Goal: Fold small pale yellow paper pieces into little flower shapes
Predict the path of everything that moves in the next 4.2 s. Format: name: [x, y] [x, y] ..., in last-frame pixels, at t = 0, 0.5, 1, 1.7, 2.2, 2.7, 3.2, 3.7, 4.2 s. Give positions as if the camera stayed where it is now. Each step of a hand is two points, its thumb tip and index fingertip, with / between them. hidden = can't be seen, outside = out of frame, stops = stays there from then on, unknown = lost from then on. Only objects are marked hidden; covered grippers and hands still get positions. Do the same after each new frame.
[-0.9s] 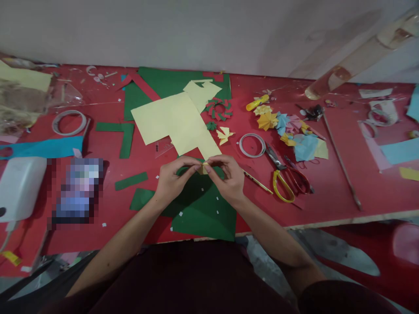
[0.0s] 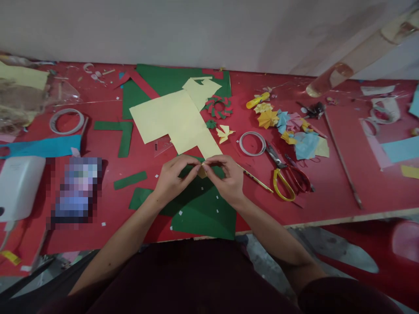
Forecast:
right hand: [205, 167]/[206, 162] [206, 167]/[210, 159] [209, 162]/[214, 156] [204, 164]/[209, 152] [205, 161]/[206, 154] [203, 164]/[204, 155] [203, 162]/[204, 155] [199, 166]/[201, 155] [198, 168]/[198, 158]

